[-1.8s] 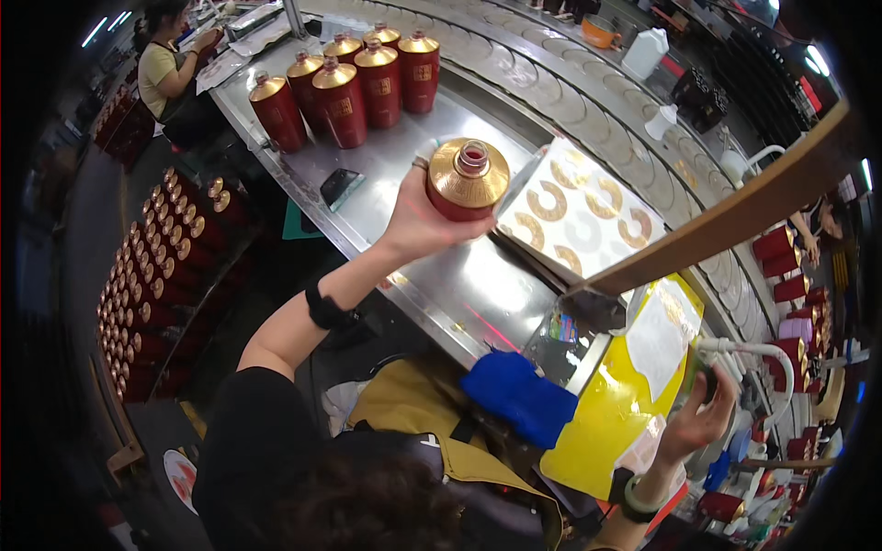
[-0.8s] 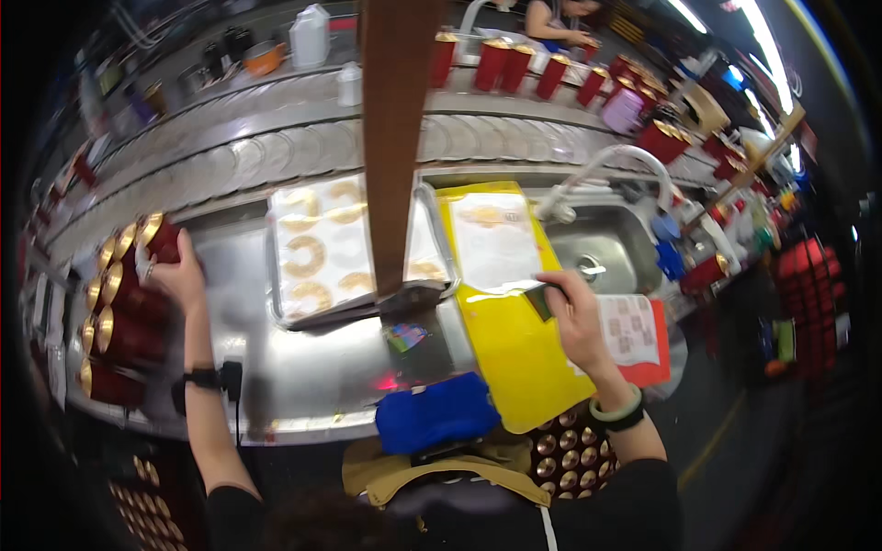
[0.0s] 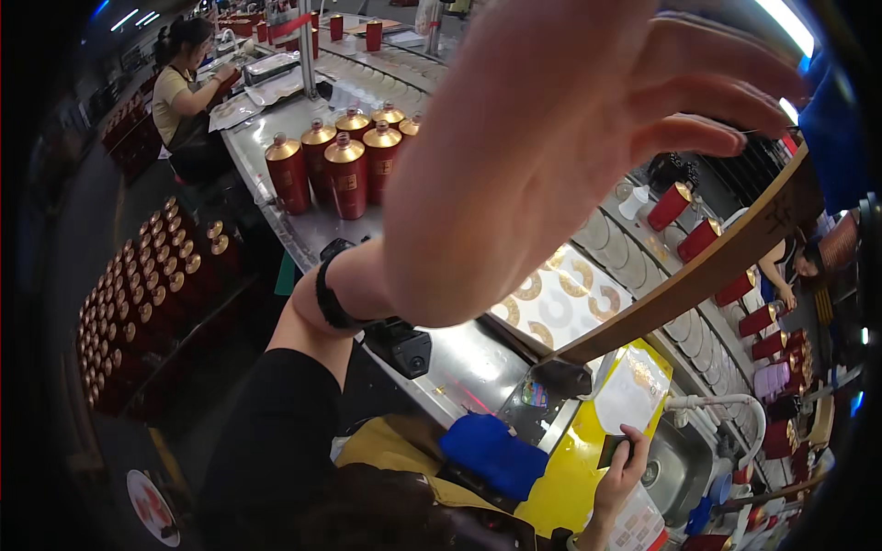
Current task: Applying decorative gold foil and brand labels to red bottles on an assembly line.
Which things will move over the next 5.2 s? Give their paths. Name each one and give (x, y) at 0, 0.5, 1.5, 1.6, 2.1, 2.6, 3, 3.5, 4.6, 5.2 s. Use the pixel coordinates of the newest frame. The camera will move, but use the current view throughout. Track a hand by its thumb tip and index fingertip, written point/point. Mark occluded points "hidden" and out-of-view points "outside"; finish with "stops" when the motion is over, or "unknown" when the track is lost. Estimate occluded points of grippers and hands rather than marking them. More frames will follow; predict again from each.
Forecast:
red bottle with gold shoulder: (699, 240) (699, 240) (699, 240) (699, 240) (611, 153) (572, 123) (541, 92) (463, 326) (494, 357) (505, 349)
small dark green scraper card: (613, 450) (606, 467) (535, 140) (566, 145) (569, 138) (573, 130) (576, 122) (473, 340) hidden (630, 440)
left hand: (432, 18)/(614, 38) (287, 150)/(670, 101) (364, 282)/(353, 292) (365, 288)/(352, 296) (344, 317)/(333, 323) (357, 298)/(344, 305) (374, 289)/(357, 293) (462, 360)/(453, 276) (492, 389)/(493, 345) (502, 326)/(515, 307)
right hand: (625, 443)/(623, 431) (619, 460)/(617, 448) (521, 143)/(533, 142) (558, 147)/(572, 145) (630, 152)/(650, 140) (598, 147)/(609, 143) (568, 135)/(591, 122) (454, 355)/(484, 319) (604, 349)/(621, 351) (637, 404)/(630, 392)

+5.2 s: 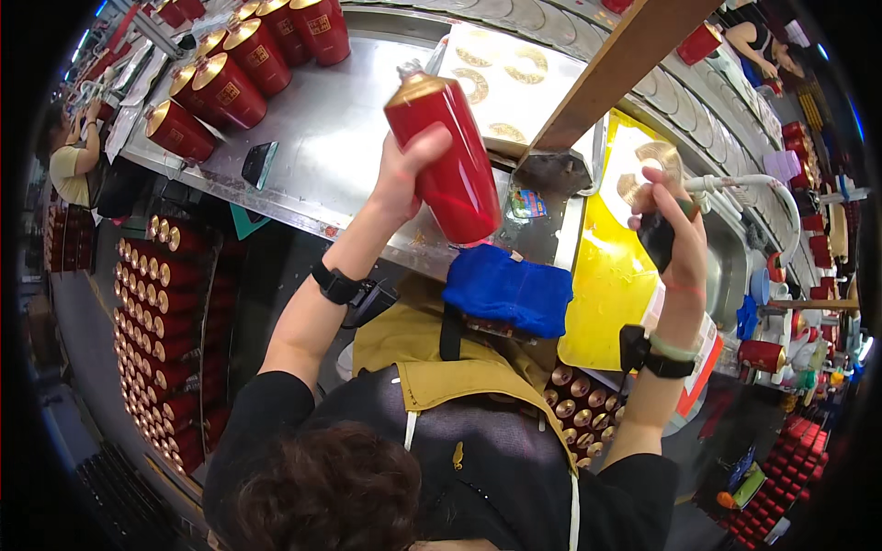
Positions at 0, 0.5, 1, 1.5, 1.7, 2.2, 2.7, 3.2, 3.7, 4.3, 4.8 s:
red bottle with gold shoulder: (444, 157) (444, 137) (479, 184) stops
small dark green scraper card: (659, 237) (643, 259) (613, 241) (597, 227) (588, 232) (556, 232) (521, 211) (548, 210) stops
curved gold foil decal: (650, 175) (636, 198) (592, 192) (566, 179) (549, 185) (498, 203) (482, 174) (504, 188) (488, 191) stops
left hand: (446, 137)/(460, 112) (400, 83)/(454, 90) (489, 236)/(479, 137) (476, 242)/(469, 137) (462, 231)/(438, 144) (451, 198)/(429, 134) (425, 183)/(399, 124) (450, 187)/(425, 125) stops
right hand: (653, 189)/(639, 176) (633, 217)/(624, 187) (582, 204)/(585, 164) (553, 191)/(578, 146) (525, 202)/(559, 143) (509, 210)/(527, 176) (486, 198)/(518, 154) (512, 191)/(533, 155) (510, 188)/(532, 148) stops

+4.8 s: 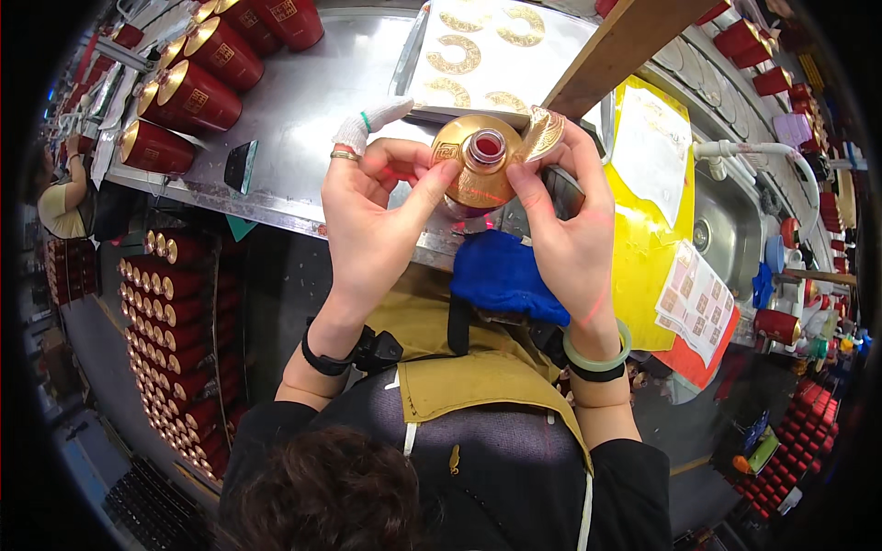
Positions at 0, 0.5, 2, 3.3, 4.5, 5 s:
curved gold foil decal: (493, 178) (494, 178) (496, 171) (511, 175) (515, 160) (507, 163)
left hand: (443, 170)/(405, 106) (445, 170)/(405, 107) (452, 161)/(417, 97) (465, 157)/(449, 117) (520, 187)/(461, 129) (519, 194)/(465, 120)
right hand: (514, 170)/(538, 120) (513, 168)/(539, 124) (484, 185)/(524, 109) (487, 190)/(523, 113) (518, 168)/(546, 124) (505, 172)/(534, 132)

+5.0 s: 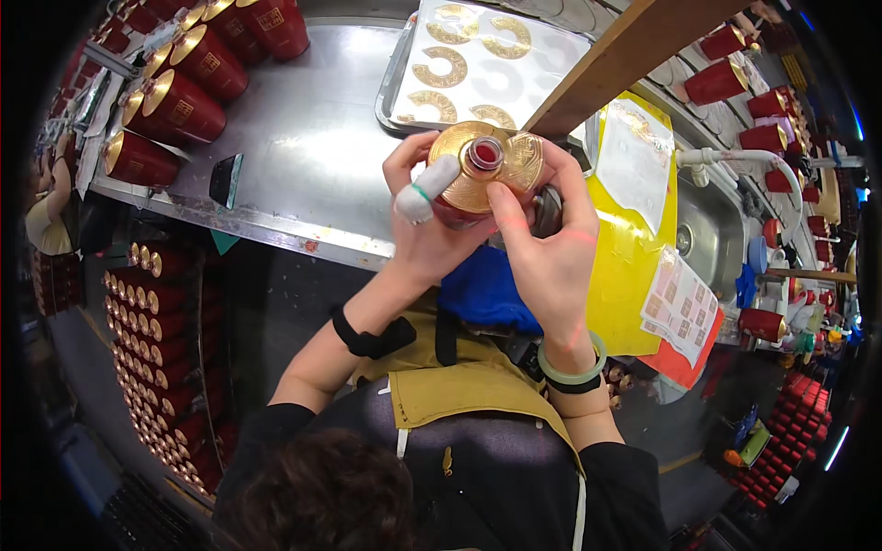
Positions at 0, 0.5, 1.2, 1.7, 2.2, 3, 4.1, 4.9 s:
small dark green scraper card: (546, 211) (557, 207) (554, 203) (554, 208) (596, 205) (524, 204) (546, 196) (544, 198)
curved gold foil decal: (496, 180) (489, 185) (486, 178) (483, 179) (473, 189) (464, 186) (473, 191) (473, 191)
left hand: (506, 210)/(454, 138) (489, 215)/(455, 142) (510, 209)/(473, 150) (505, 204)/(464, 147) (488, 218)/(468, 142) (481, 215)/(424, 138) (462, 185)/(449, 118) (473, 195)/(447, 125)
right hand: (495, 191)/(523, 149) (506, 180)/(522, 148) (504, 178)/(521, 147) (499, 184)/(519, 151) (543, 176)/(568, 149) (455, 196)/(493, 138) (481, 189)/(494, 144) (487, 185)/(494, 147)

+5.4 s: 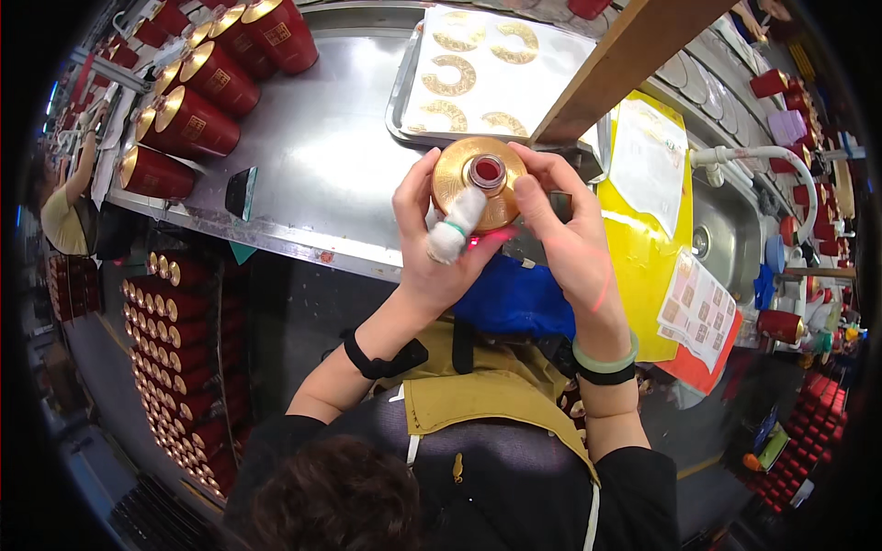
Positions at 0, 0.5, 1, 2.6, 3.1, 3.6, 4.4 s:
red bottle with gold shoulder: (480, 186) (481, 185) (502, 197) (481, 198) (481, 204) (480, 201) (475, 209)
small dark green scraper card: (558, 207) (568, 207) hidden (507, 250) (502, 248) (522, 222) (513, 220)
curved gold foil decal: (489, 201) (489, 194) (519, 204) (485, 211) (486, 216) (475, 210) (468, 216)
left hand: (510, 230)/(457, 162) (521, 209)/(465, 154) (532, 221)/(470, 166) (519, 228)/(448, 159) (514, 244)/(468, 161) (508, 233)/(459, 158) (502, 254)/(471, 164)
right hand: (510, 181)/(507, 156) (554, 198)/(556, 155) (526, 289)/(497, 271) (510, 300)/(482, 291) (527, 295)/(506, 282) (530, 281)/(512, 265) (522, 277)/(507, 266)

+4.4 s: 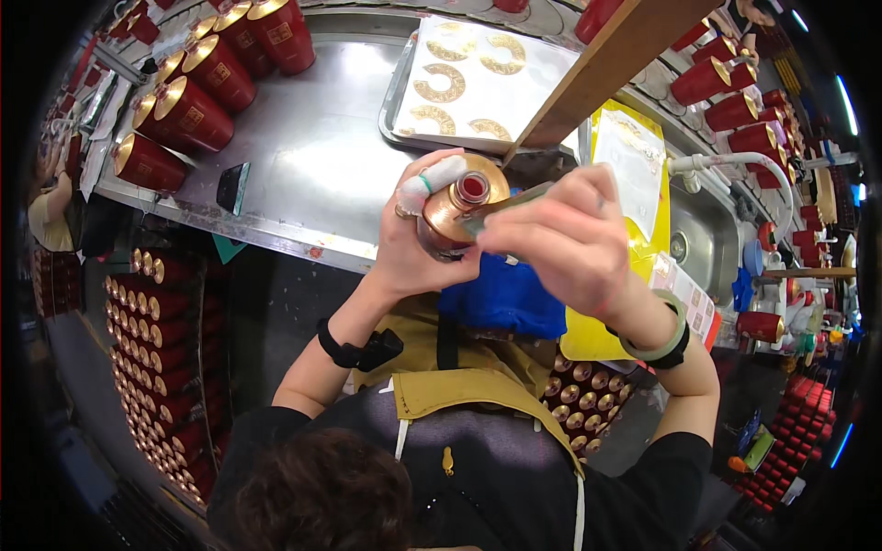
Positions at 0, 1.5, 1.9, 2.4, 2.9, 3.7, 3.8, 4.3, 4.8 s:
small dark green scraper card: (499, 212) (496, 208) (496, 231) (490, 196) (508, 254) (481, 216) (487, 279) (493, 205) (502, 201)
curved gold foil decal: (455, 212) (452, 215) (455, 211) (445, 203) (482, 209) (475, 201) (481, 205) (450, 201) (454, 216)
left hand: (486, 250)/(460, 163) (477, 244)/(449, 162) (476, 233)/(442, 159) (480, 229)/(434, 154) (492, 235)/(443, 160) (491, 227)/(443, 165) (491, 229)/(445, 168) (481, 225)/(431, 160) (471, 237)/(440, 162)
right hand: (507, 266)/(493, 255) (512, 255)/(494, 244) (508, 271)/(487, 259) (509, 243)/(493, 232) (524, 260)/(514, 248) (507, 245)/(489, 244) (508, 264)/(490, 268) (505, 254)/(482, 244) (515, 259)/(494, 246)

